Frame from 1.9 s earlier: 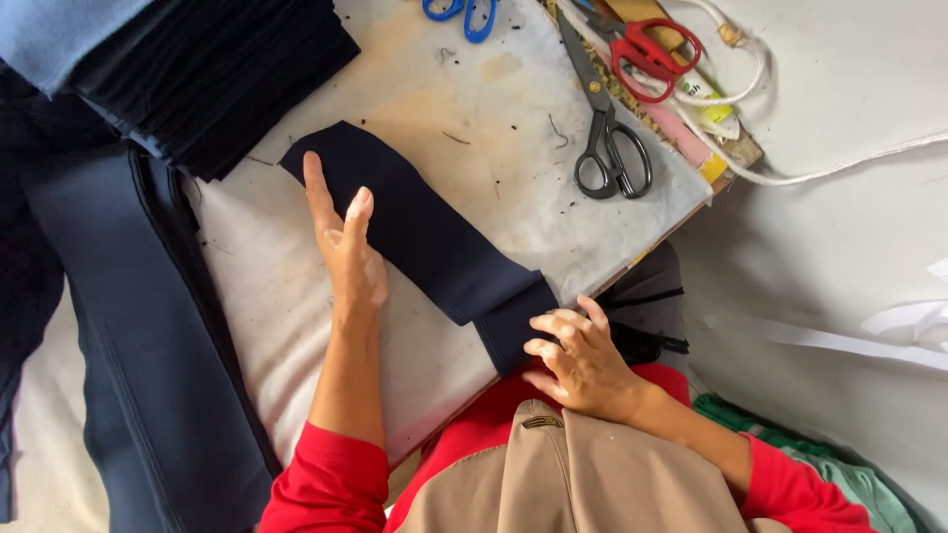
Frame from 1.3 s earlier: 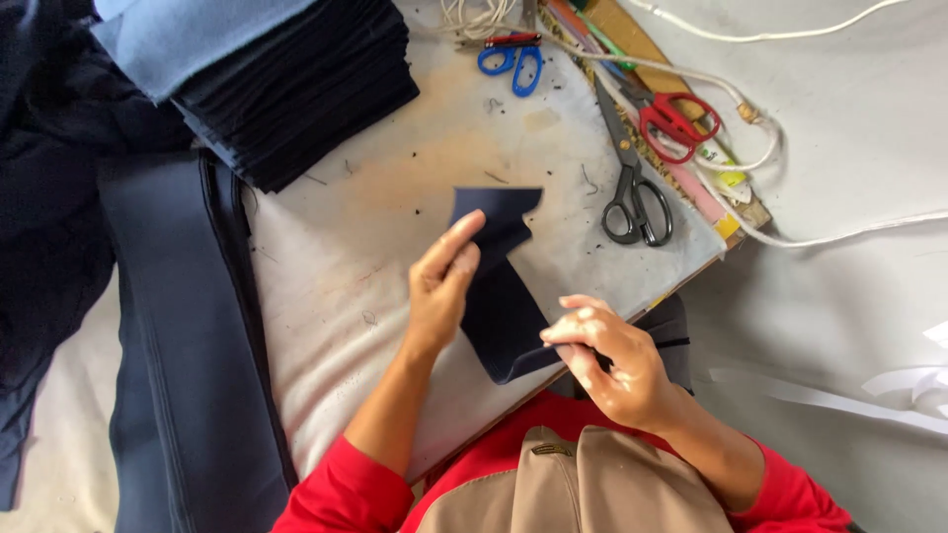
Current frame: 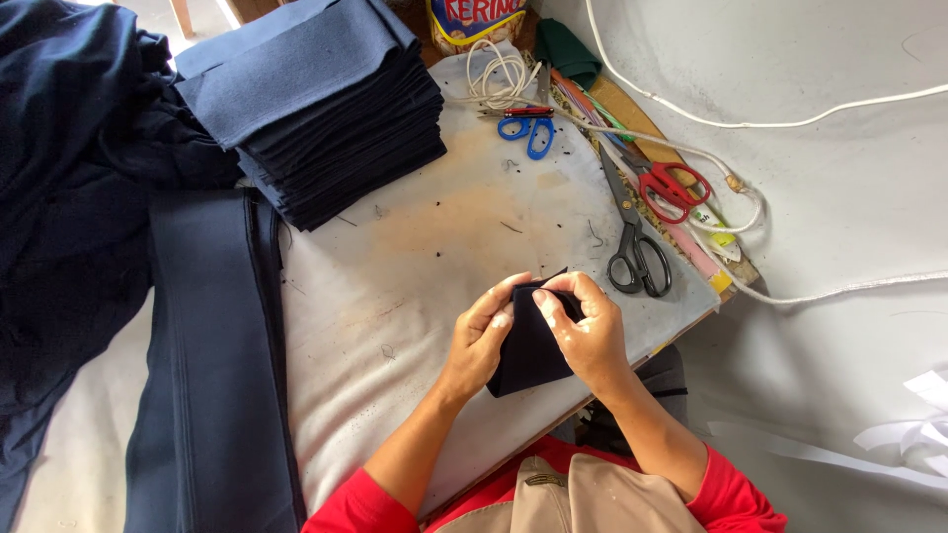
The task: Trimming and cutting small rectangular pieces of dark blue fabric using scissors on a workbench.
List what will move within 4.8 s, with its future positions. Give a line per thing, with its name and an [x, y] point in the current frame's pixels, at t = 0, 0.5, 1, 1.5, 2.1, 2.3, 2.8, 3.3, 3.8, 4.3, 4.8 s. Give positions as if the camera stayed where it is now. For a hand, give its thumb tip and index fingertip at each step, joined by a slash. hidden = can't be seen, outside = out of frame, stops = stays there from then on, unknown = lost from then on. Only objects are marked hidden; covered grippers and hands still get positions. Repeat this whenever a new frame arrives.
dark blue fabric strip: [527, 343] [528, 344] [527, 346] [535, 347] [529, 352] [506, 312] [480, 292] [478, 291] [481, 297] stops
large black scissors: [631, 225] [631, 225] [631, 225] [631, 225] [631, 225] [631, 225] [631, 225] [631, 225] [631, 225] [632, 223] [661, 335]
left hand: [506, 316]/[523, 282] [507, 307]/[529, 278] [512, 305]/[528, 294] [516, 306]/[533, 296] [536, 331]/[541, 324] [440, 271]/[447, 271] [405, 257]/[401, 257] [507, 283]/[507, 270] [548, 335]/[546, 309] stops
right hand: [536, 292]/[542, 291] [539, 292]/[545, 293] [562, 317]/[572, 317] [579, 311]/[577, 300] [538, 356]/[532, 318] [556, 322]/[544, 310] [549, 296]/[545, 281] [551, 291]/[567, 280] [555, 323]/[558, 313] [628, 271]/[654, 254] [654, 363]/[669, 378]

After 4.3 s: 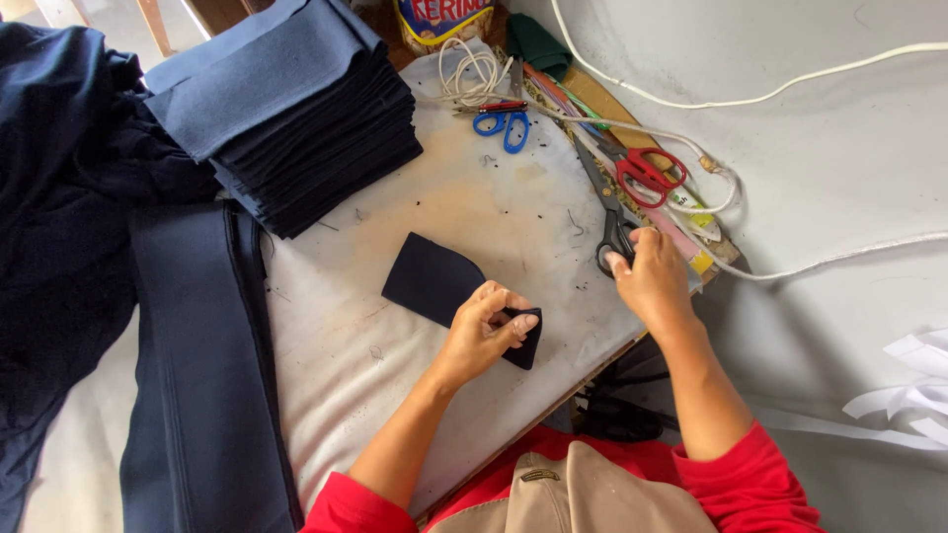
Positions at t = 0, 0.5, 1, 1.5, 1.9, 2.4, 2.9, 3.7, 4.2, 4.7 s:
dark blue fabric strip: [456, 295] [457, 296] [457, 295] [458, 295] [459, 295] [455, 297] [487, 264] [290, 52] [276, 77] [276, 77]
large black scissors: [612, 212] [646, 320] [590, 359] [594, 357] [597, 355] [600, 245] [521, 242] stops
left hand: [533, 320]/[527, 308] [531, 321]/[528, 308] [530, 327]/[533, 320] [528, 329]/[531, 320] [532, 326]/[529, 320] [522, 315]/[523, 311] [465, 277]/[469, 259] [485, 287]/[483, 269] [479, 300]/[484, 299] [483, 282]/[486, 273]
right hand: [611, 260]/[635, 241] [642, 349]/[657, 363] [588, 432]/[618, 385] [588, 422]/[633, 390] [598, 398]/[648, 408] [623, 290]/[628, 271] [527, 246]/[530, 238] outside [268, 245]/[261, 249] [253, 274]/[254, 273]

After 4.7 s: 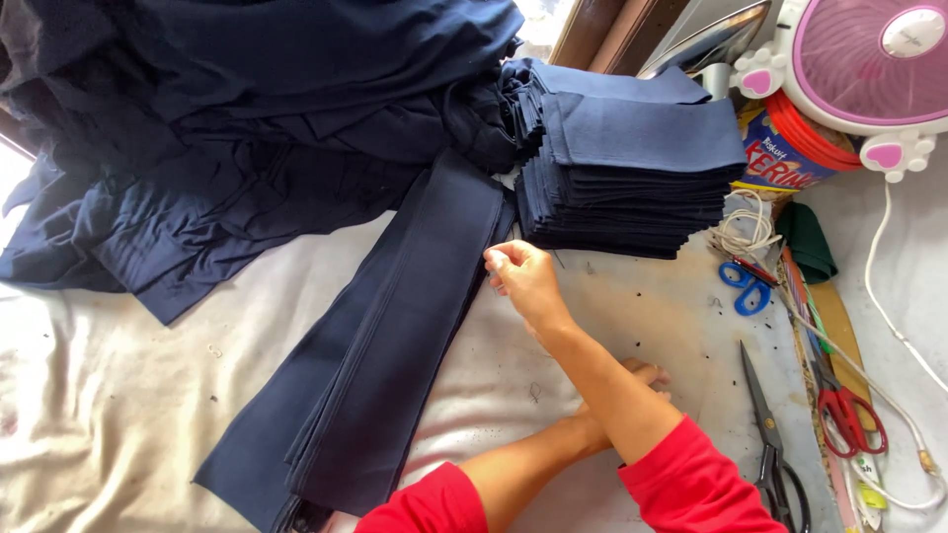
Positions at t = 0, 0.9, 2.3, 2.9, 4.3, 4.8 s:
dark blue fabric strip: [406, 326] [407, 327] [733, 381] [772, 463] [756, 367] [757, 366]
large black scissors: [770, 437] [770, 437] [770, 437] [770, 437] outside outside
left hand: [661, 402]/[663, 394] [652, 352]/[655, 345] [564, 289]/[645, 321] [642, 418]/[674, 391] [711, 478]/[717, 451] [706, 482]/[723, 459]
right hand: [492, 254]/[487, 252] [469, 261]/[473, 267] [936, 381]/[911, 357] [903, 430]/[903, 408] outside outside

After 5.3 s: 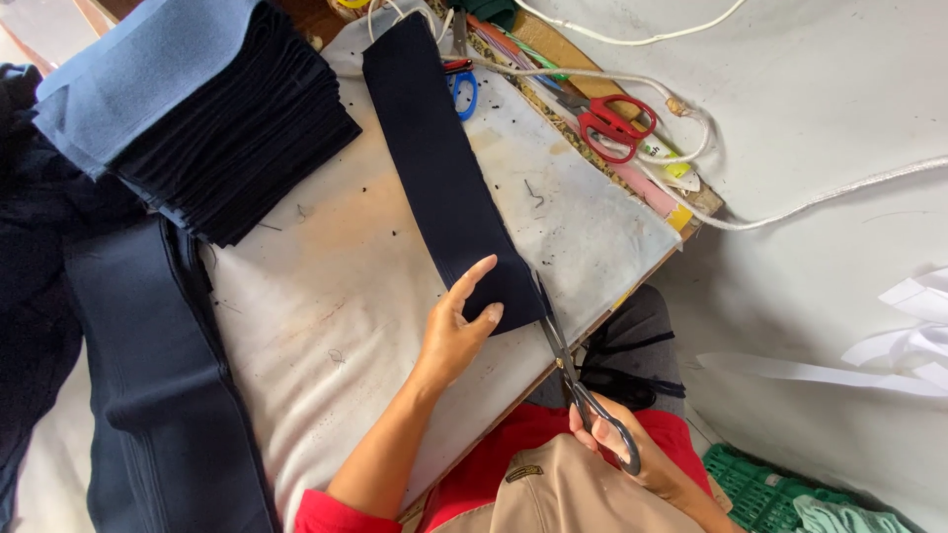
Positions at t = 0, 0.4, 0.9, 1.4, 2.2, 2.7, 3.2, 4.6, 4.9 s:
dark blue fabric strip: [441, 178] [443, 178] [442, 177] [448, 182] [446, 181] [448, 178] [448, 186] [452, 205] [450, 206]
large black scissors: [567, 370] [566, 372] [568, 378] [564, 371] [560, 360] [559, 355] [556, 348] [552, 342] [550, 342]
right hand: [594, 421]/[575, 433] [582, 421]/[585, 439] [569, 423]/[602, 445] [578, 411]/[576, 436] [558, 399]/[583, 421] [561, 400]/[578, 423] [560, 378]/[566, 407] [556, 372]/[563, 401] [551, 373]/[563, 405]

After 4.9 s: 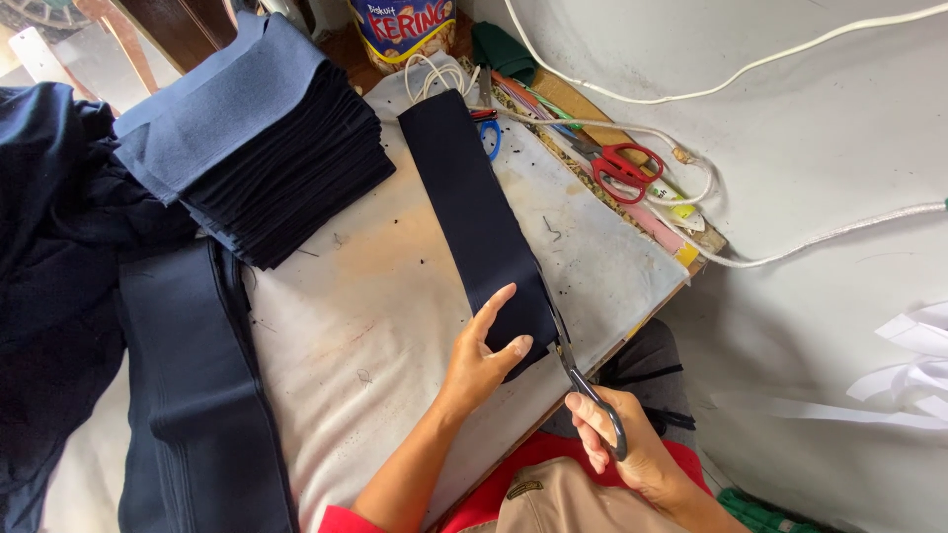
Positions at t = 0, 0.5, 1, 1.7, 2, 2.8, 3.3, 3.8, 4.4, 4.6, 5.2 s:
dark blue fabric strip: [477, 237] [480, 246] [481, 248] [482, 254] [483, 253] [485, 255] [482, 259] [494, 275] [495, 277] [495, 277] [503, 288]
left hand: [524, 338]/[515, 288] [513, 334]/[501, 280] [514, 337]/[498, 279] [516, 341]/[504, 282] [516, 339]/[503, 282] [516, 341]/[504, 283] [497, 332]/[501, 286] [524, 336]/[506, 285] stops
right hand: [569, 395]/[579, 428] [576, 399]/[571, 427] [571, 390]/[563, 417] [556, 391]/[573, 423] [582, 382]/[553, 412] [562, 378]/[571, 416] [574, 414]/[589, 442] [592, 428]/[586, 446] [568, 409]/[581, 434] [567, 410]/[580, 438] [581, 417]/[564, 430]

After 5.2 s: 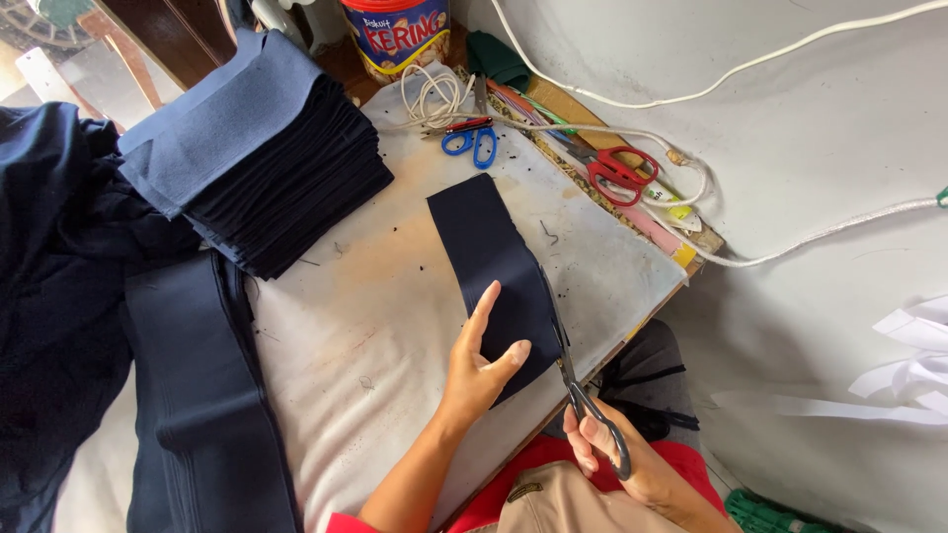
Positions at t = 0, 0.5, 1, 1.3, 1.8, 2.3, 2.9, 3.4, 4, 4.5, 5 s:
dark blue fabric strip: [501, 292] [499, 292] [497, 292] [509, 302] [508, 302] [513, 316] [514, 316] [512, 317] [522, 333] [523, 335] [529, 353]
left hand: [523, 344]/[498, 287] [520, 342]/[495, 286] [508, 334]/[501, 294] [522, 351]/[503, 288] [520, 348]/[502, 287] [520, 351]/[503, 288] [519, 351]/[505, 288] [510, 328]/[497, 288] [523, 357]/[509, 290] [521, 335]/[509, 295] [524, 362]/[512, 289]
right hand: [580, 419]/[564, 432] [568, 411]/[583, 438] [568, 417]/[579, 438] [582, 403]/[564, 422] [568, 404]/[581, 433] [581, 405]/[567, 425] [573, 400]/[577, 426] [568, 415]/[589, 440] [577, 393]/[574, 423] [574, 407]/[584, 436] [584, 407]/[567, 424]

